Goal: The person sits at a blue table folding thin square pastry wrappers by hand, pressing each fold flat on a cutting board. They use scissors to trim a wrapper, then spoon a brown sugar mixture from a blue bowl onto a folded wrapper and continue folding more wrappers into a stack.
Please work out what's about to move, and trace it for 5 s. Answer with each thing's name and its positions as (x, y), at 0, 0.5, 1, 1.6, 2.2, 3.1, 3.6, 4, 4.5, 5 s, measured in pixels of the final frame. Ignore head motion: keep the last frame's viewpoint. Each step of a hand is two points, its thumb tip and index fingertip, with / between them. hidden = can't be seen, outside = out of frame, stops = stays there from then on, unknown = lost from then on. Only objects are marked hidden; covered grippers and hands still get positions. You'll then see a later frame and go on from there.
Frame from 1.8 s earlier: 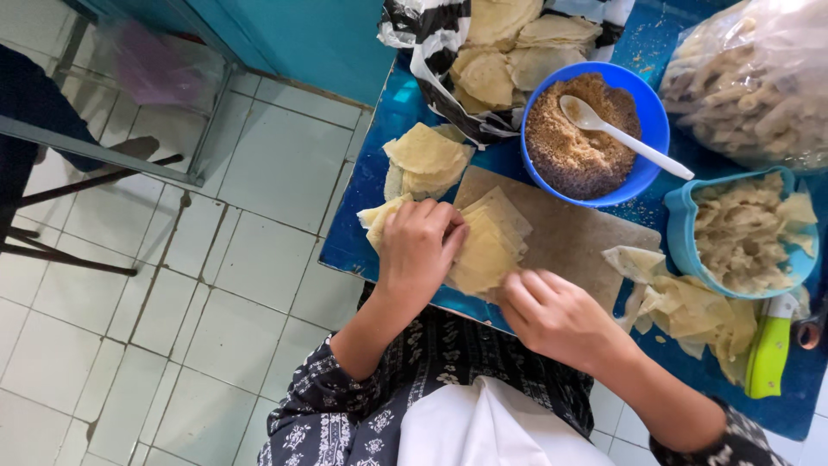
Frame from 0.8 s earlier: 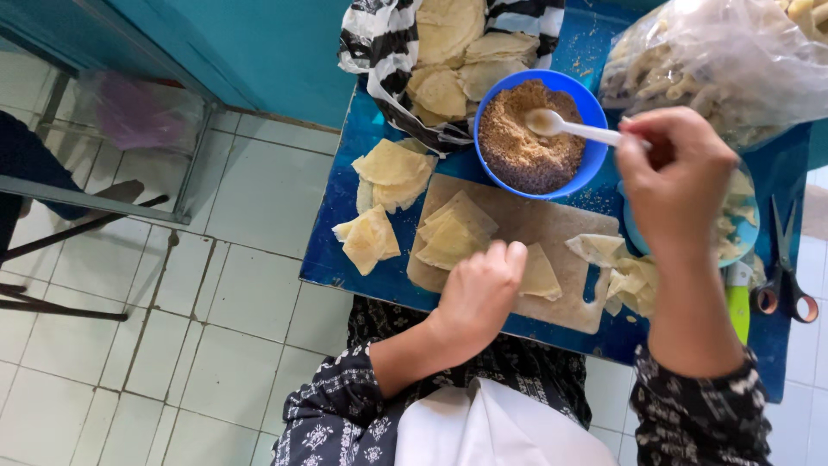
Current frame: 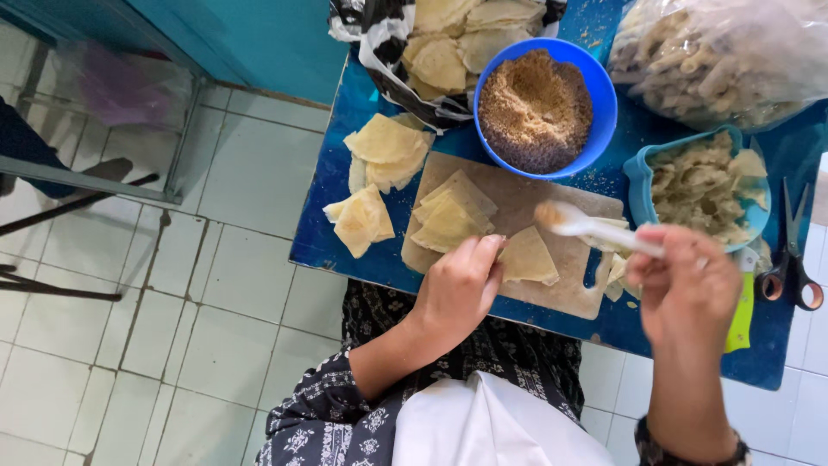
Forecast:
white plastic spoon: (611, 233) (543, 282) (560, 118) stops
left hand: (498, 266)/(501, 240) (503, 269)/(505, 239) (514, 270)/(514, 256) (513, 275)/(513, 264) (505, 272)/(515, 260) (516, 266)/(507, 259) (501, 280)/(518, 260) (499, 283)/(514, 262) (498, 277)/(513, 259) (505, 267)/(512, 259)
right hand: (681, 233)/(653, 238) (573, 344)/(575, 329) (620, 137)/(627, 124) (555, 268)/(561, 252) (534, 281)/(531, 263) (538, 267)/(537, 255) (530, 274)/(532, 260) (537, 269)/(540, 262) (525, 282)/(529, 267) (532, 272)/(533, 262)

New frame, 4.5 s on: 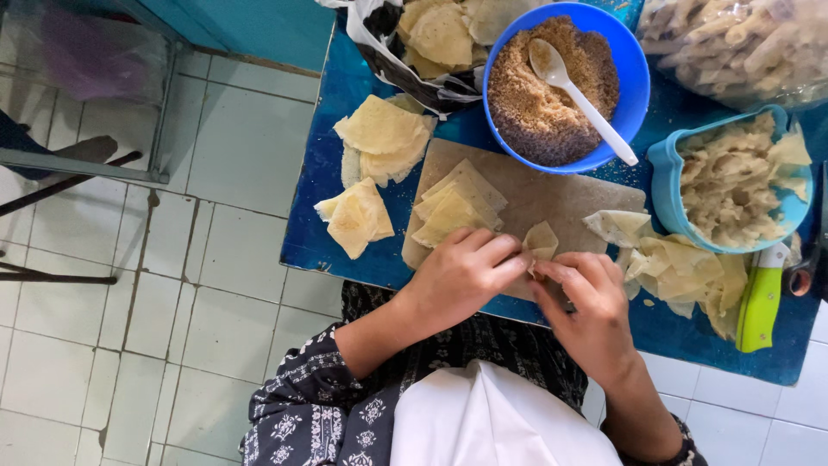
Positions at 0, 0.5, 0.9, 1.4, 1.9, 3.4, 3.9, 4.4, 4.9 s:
white plastic spoon: (582, 100) (582, 100) (582, 100) (582, 100) (582, 100) (582, 100) (582, 100) (582, 100) (605, 87)
thin triangular pastry wrapper: (448, 219) (448, 219) (448, 219) (448, 219) (448, 219) (448, 219) (481, 240) (537, 252) (537, 252)
left hand: (508, 278)/(524, 258) (515, 266)/(522, 258) (516, 258)/(514, 253) (525, 257)/(538, 232) (522, 261)/(535, 238) (436, 187)/(432, 177) (440, 193)/(431, 186) (506, 253)/(501, 244) (493, 250)/(497, 242)
right hand: (537, 282)/(541, 266) (544, 271)/(545, 261) (544, 267)/(550, 255) (542, 261)/(543, 249) (546, 260)/(551, 243) (722, 144)/(738, 97) (530, 276)/(516, 258) (638, 200)/(648, 185) (646, 101)/(646, 90)

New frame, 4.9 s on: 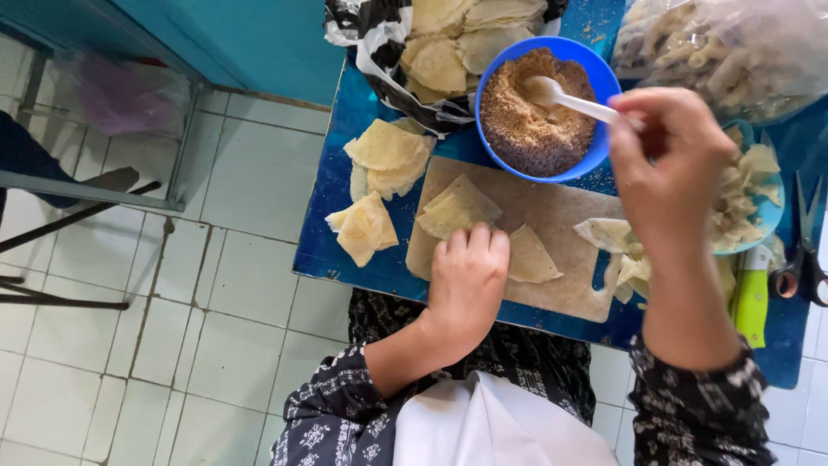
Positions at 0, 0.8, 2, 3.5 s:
white plastic spoon: (583, 106) (656, 134) (593, 105) (575, 104)
left hand: (491, 257)/(494, 249) (503, 262)/(503, 233) (513, 265)/(514, 240) (503, 277)/(510, 263)
right hand: (619, 116)/(618, 106) (725, 138)/(692, 149) (628, 123)/(628, 125) (540, 284)/(529, 265)

